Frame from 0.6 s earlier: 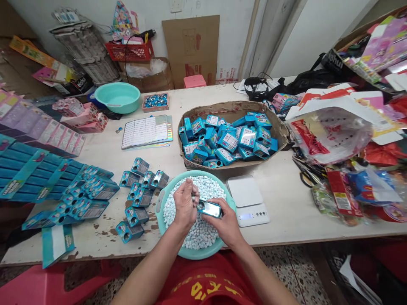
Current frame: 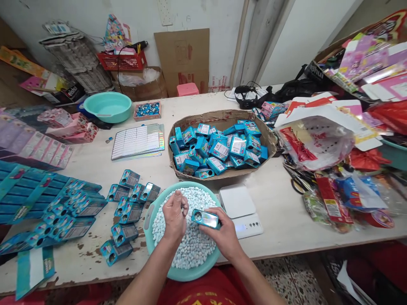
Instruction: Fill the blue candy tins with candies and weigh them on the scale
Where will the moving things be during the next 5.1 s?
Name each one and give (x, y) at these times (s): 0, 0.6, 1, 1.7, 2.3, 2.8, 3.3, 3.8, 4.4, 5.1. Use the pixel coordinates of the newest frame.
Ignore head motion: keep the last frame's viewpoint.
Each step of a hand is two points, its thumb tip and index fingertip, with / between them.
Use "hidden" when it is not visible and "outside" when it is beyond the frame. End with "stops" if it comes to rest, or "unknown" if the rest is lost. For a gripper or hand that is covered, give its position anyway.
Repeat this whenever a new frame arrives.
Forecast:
blue candy tin: (206, 219) (226, 204) (240, 194) stops
blue candy tin: hidden hidden (212, 210) (229, 240) (193, 238) (193, 236) (193, 232) (193, 225) (193, 225) (210, 237)
left hand: (181, 191)/(184, 205) (209, 177)/(210, 178) (208, 196)/(216, 187) (195, 206)/(191, 204) (178, 204)/(179, 207) (178, 202)/(178, 206) (183, 199)/(182, 203) (185, 195)/(184, 199) (185, 197)/(188, 204) (198, 208)/(197, 208)

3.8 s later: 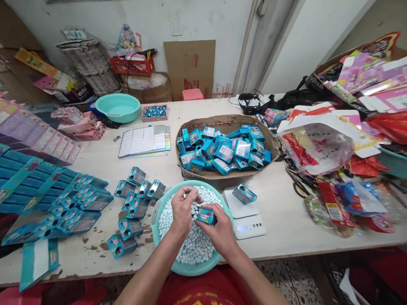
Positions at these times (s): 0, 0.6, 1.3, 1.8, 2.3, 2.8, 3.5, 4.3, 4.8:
blue candy tin: (244, 194) (244, 194) (244, 194) (244, 194) (244, 194) (244, 194) (244, 194) (246, 196) (220, 208)
blue candy tin: (205, 216) (204, 217) (216, 230) (209, 223) (203, 223) (210, 220) (275, 223) (284, 214) (284, 214)
left hand: (197, 189)/(195, 193) (197, 191)/(199, 198) (205, 206)/(203, 206) (189, 195)/(188, 202) (186, 190)/(187, 204) (195, 197)/(192, 200) (224, 177)/(226, 183) (209, 176)/(211, 189) (214, 178)/(215, 191)
right hand: (199, 220)/(201, 209) (198, 219)/(201, 208) (212, 235)/(216, 222) (205, 227)/(208, 216) (197, 227)/(200, 215) (206, 226)/(211, 213) (273, 219)/(279, 216) (242, 195)/(245, 190) (218, 210)/(218, 199)

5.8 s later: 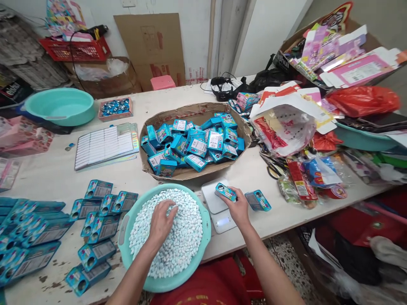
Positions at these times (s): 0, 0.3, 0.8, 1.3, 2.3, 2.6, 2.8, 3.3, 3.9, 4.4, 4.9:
blue candy tin: (226, 193) (225, 193) (225, 193) (225, 193) (206, 219) (201, 218) (205, 215) (99, 179) (110, 187) stops
blue candy tin: (258, 201) (258, 201) (258, 201) (258, 201) (258, 201) (258, 201) (258, 201) (258, 201) (233, 195) (220, 193) (220, 193)
left hand: (177, 207)/(177, 205) (178, 203)/(179, 202) (195, 194)/(197, 197) (217, 191)/(219, 184) (179, 194)/(191, 200) (181, 209)/(184, 202) (175, 220)/(176, 199) (105, 183)/(96, 177) (153, 202)/(154, 196) (176, 210)/(174, 215) (160, 201)/(162, 206)
right hand: (222, 195)/(227, 189) (237, 197)/(241, 190) (265, 215)/(267, 212) (265, 218)/(270, 215) (204, 226)/(208, 214) (200, 228)/(206, 214) (197, 225)/(204, 213) (253, 203)/(285, 197) (232, 197)/(239, 192) (244, 203)/(250, 198) (248, 209)/(251, 205)

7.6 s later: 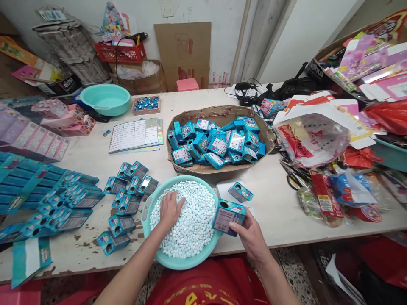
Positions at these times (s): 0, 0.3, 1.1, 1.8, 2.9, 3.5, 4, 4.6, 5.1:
blue candy tin: (229, 217) (279, 218) (194, 220) (197, 220) (215, 224) (205, 218) (188, 215) (192, 219) (194, 219)
left hand: (182, 198)/(179, 191) (195, 199)/(190, 199) (179, 193)/(180, 199) (189, 191)/(189, 197) (202, 190)/(204, 188) (181, 193)/(178, 202) (172, 192)/(171, 198) (177, 189)/(178, 194) (177, 187)/(180, 199)
right hand: (233, 219)/(234, 207) (286, 214)/(284, 209) (191, 222)/(193, 212) (194, 222)/(194, 212) (211, 228)/(215, 217) (200, 220)/(204, 211) (183, 220)/(185, 211) (185, 219)/(189, 209) (186, 222)/(190, 209)

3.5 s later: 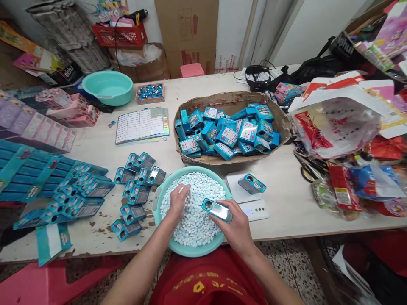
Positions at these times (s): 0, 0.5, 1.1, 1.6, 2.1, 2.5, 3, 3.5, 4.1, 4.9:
blue candy tin: (252, 184) (252, 184) (252, 184) (252, 184) (252, 184) (252, 184) (250, 183) (213, 195) (254, 188) (253, 183)
blue candy tin: (217, 210) (201, 207) (205, 211) (206, 210) (221, 214) (299, 205) stops
left hand: (191, 185)/(188, 193) (184, 183)/(183, 189) (190, 180)/(190, 186) (190, 178)/(193, 191) (188, 171)/(189, 181) (199, 180)/(198, 188) (199, 171)/(198, 182) (196, 165)/(200, 180) (197, 179)/(197, 176) (202, 164)/(191, 160)
right hand: (213, 212)/(216, 203) (196, 212)/(197, 202) (198, 211)/(201, 201) (199, 213)/(203, 201) (219, 221)/(225, 207) (300, 201)/(309, 204) (248, 184)/(254, 179) (208, 198)/(213, 187) (252, 190)/(261, 186) (228, 203)/(241, 186)

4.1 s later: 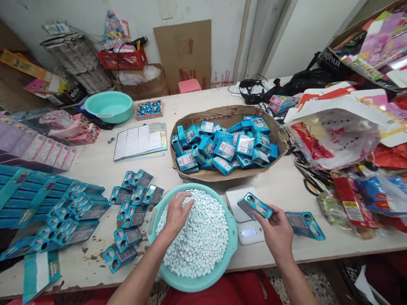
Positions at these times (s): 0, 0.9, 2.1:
blue candy tin: hidden (198, 179) (223, 250)
left hand: (194, 199)/(194, 196) (198, 184)/(187, 180) unknown
right hand: (253, 211)/(262, 204) (226, 228)/(239, 209) (234, 290)/(216, 232)

